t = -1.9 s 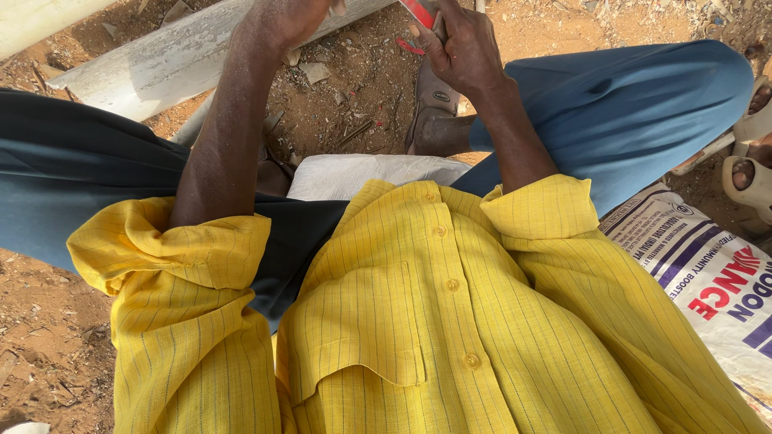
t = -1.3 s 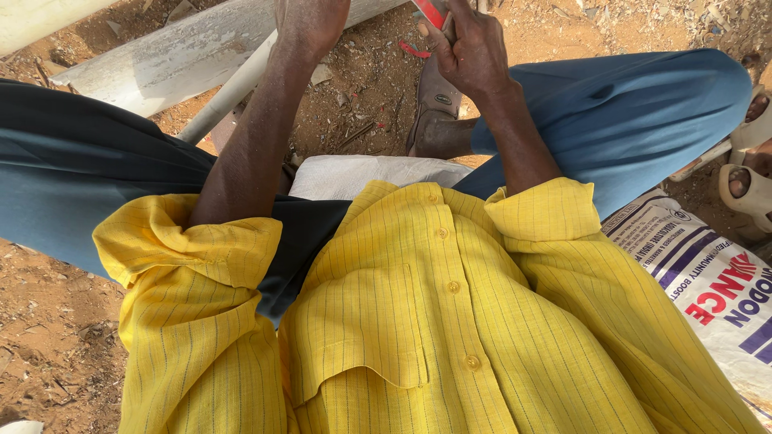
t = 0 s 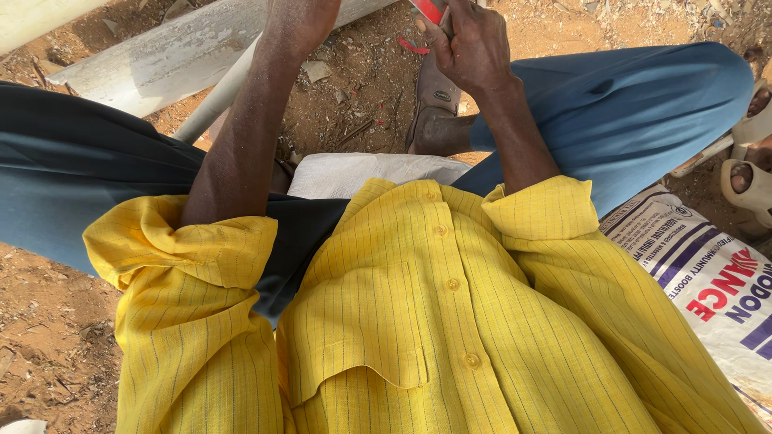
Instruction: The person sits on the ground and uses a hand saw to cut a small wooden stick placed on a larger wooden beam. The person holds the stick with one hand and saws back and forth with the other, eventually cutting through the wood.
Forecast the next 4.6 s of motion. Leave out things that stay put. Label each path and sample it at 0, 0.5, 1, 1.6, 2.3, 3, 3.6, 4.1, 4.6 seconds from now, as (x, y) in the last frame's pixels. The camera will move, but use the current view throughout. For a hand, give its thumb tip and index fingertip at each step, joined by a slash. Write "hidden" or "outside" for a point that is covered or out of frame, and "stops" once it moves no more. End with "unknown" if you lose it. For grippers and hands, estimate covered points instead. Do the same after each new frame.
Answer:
thin white pipe with dark tip: (227, 90) (237, 83) (231, 95) (204, 122) (225, 102) (227, 106) (211, 119) (201, 127) (222, 107)
left hand: outside/(333, 9) outside/(332, 5) outside/(341, 0) outside outside/(337, 8) outside/(341, 9) outside/(349, 13) outside/(347, 14) outside/(347, 7)
right hand: (421, 22)/outside (427, 23)/outside (431, 29)/outside (421, 41)/(438, 35) (423, 21)/(443, 5) (421, 39)/(440, 33) (428, 41)/(443, 31) (429, 39)/(436, 5) (428, 26)/(450, 20)

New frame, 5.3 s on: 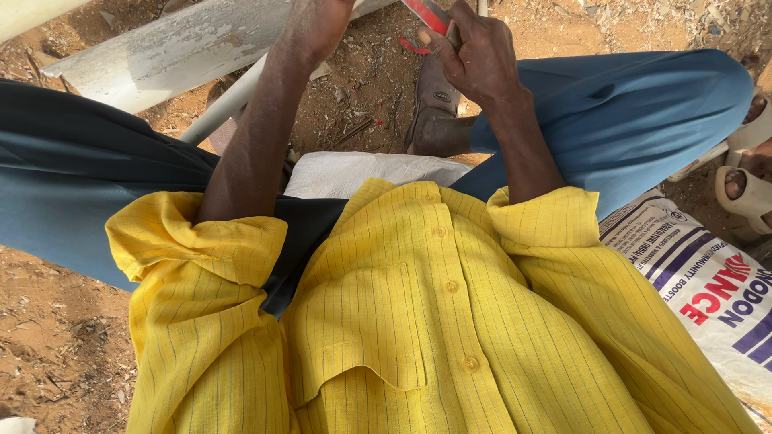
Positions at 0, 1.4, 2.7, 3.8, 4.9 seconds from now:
red hand saw with wooden handle: (429, 17) (442, 11) (460, 3) outside outside
thin white pipe with dark tip: (241, 88) (247, 86) (245, 96) (250, 97) (266, 86)
left hand: outside/(353, 0) outside outside (385, 3)/outside (382, 31)/outside
right hand: (424, 37)/(446, 36) (440, 28)/outside outside outside outside

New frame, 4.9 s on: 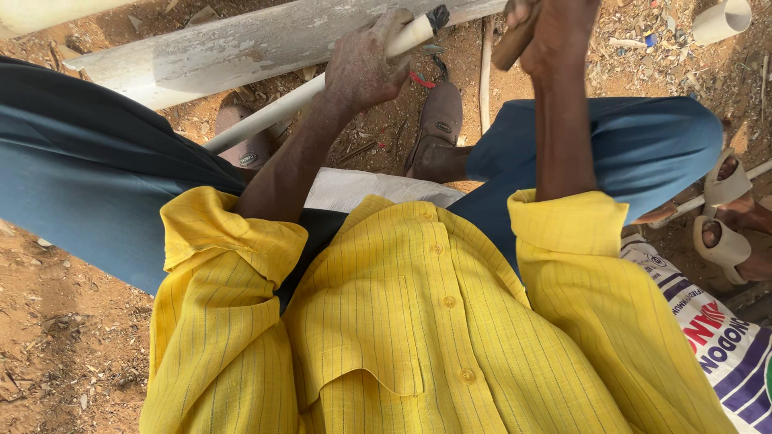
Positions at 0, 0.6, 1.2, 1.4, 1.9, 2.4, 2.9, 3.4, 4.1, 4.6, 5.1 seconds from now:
red hand saw with wooden handle: (514, 42) (576, 24) (554, 34) (568, 34) (573, 2) outside outside outside (461, 38) (432, 11) (436, 14)
thin white pipe with dark tip: (296, 99) outside hidden hidden hidden hidden hidden hidden hidden hidden hidden
thin stained white pipe: hidden outside outside outside outside outside outside outside outside (105, 84) (224, 71)
left hand: (406, 62)/(407, 18) outside outside outside (290, 20)/(274, 21) (287, 1)/(297, 12) outside/(303, 6) outside (437, 66)/(425, 65) (405, 51)/(412, 64) (369, 62)/(363, 68)
right hand: outside (530, 51)/(528, 62) (511, 60)/(512, 66) (524, 55)/(523, 62) (522, 35)/(522, 42) (502, 20)/(499, 24) (481, 22)/(478, 30) (457, 22)/(456, 29) (440, 61)/(439, 71) (411, 35)/(411, 44) (411, 28)/(414, 41)

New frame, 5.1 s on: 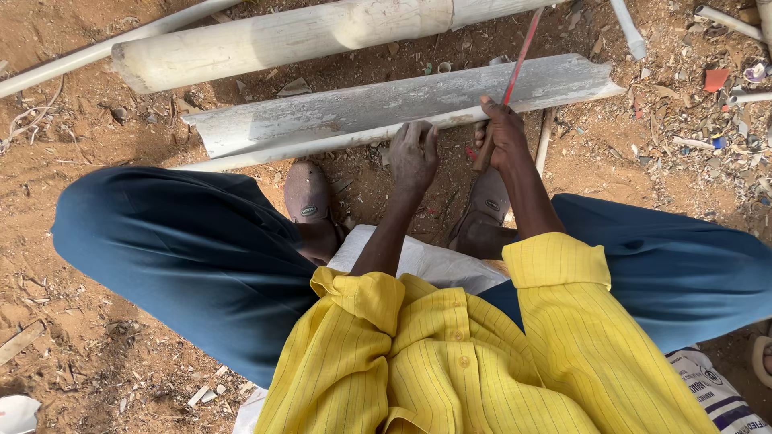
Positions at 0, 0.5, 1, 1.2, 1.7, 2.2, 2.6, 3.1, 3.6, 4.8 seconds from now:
red hand saw with wooden handle: (510, 87) (510, 87) (520, 103) (476, 109) (422, 113) (476, 102) (490, 106) (452, 114) (466, 105) (464, 114)
thin stained white pipe: (308, 146) (292, 153) (254, 102) (261, 126) (266, 121) (274, 115) (276, 118) (273, 116) (253, 124) (264, 109)
left hand: (436, 125)/(429, 128) (392, 139)/(387, 127) (391, 110)/(393, 93) (391, 103)/(394, 85) (392, 112)/(396, 87) (396, 108)/(388, 89) (398, 106)/(388, 84) (398, 107)/(389, 87) (331, 125)/(320, 103) (355, 111)/(349, 95)
right hand: (483, 98)/(483, 108) (487, 91)/(484, 105) (501, 109)/(498, 124) (474, 113)/(472, 123) (425, 143)/(430, 146) (473, 128)/(475, 132) (485, 128)/(483, 139) (456, 143)/(457, 145) (468, 135)/(469, 144) (459, 135)/(460, 144)

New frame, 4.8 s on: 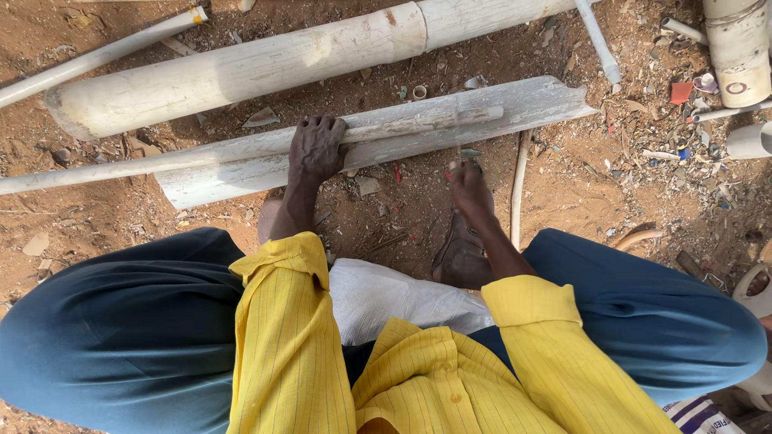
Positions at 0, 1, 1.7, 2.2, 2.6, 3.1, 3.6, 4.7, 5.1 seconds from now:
red hand saw with wooden handle: (458, 142) (486, 144) (485, 143) (445, 156) (396, 161) (400, 159) (393, 156) (399, 156) (429, 158)
right hand: (454, 164)/(455, 171) (479, 161)/(474, 173) (488, 157)/(465, 176) (447, 173)/(446, 185) (410, 195)/(420, 199) (413, 191)/(419, 196) (404, 187)/(413, 195) (413, 186)/(424, 197) (433, 183)/(436, 183)

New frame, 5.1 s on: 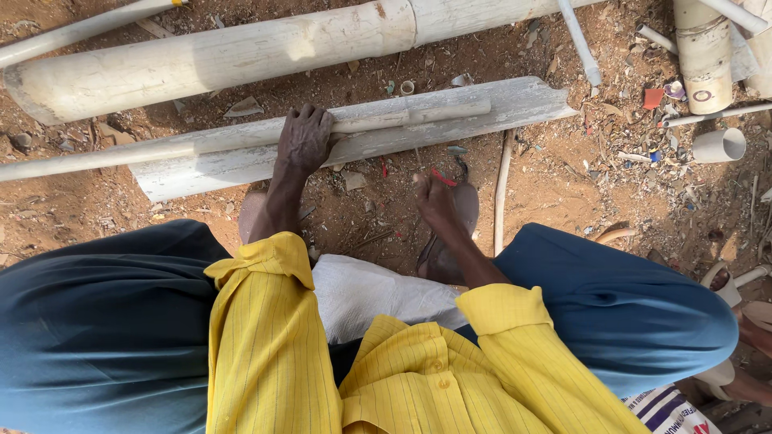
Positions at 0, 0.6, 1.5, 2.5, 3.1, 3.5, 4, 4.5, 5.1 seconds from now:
red hand saw with wooden handle: (417, 154) (391, 149) (478, 143) (473, 135) (469, 136) (459, 136) (430, 146) (473, 136) (475, 133)
thin stained white pipe: (239, 140) (238, 146) (233, 143) (231, 146) (232, 144) (227, 144) (224, 144) (248, 142) (285, 137)
left hand: (345, 138)/(326, 121) (340, 141)/(330, 121) (345, 137)/(335, 116) (340, 138)/(331, 121) (341, 138)/(331, 120) (338, 137)/(330, 119) (340, 137)/(330, 120) (291, 150)/(265, 128) (317, 145)/(302, 125)
right hand: (421, 180)/(423, 179) (400, 180)/(409, 189) (475, 158)/(470, 178) (468, 157)/(464, 177) (461, 156)/(456, 173) (456, 154)/(456, 180) (432, 166)/(434, 184) (469, 154)/(467, 176) (469, 151)/(467, 174)

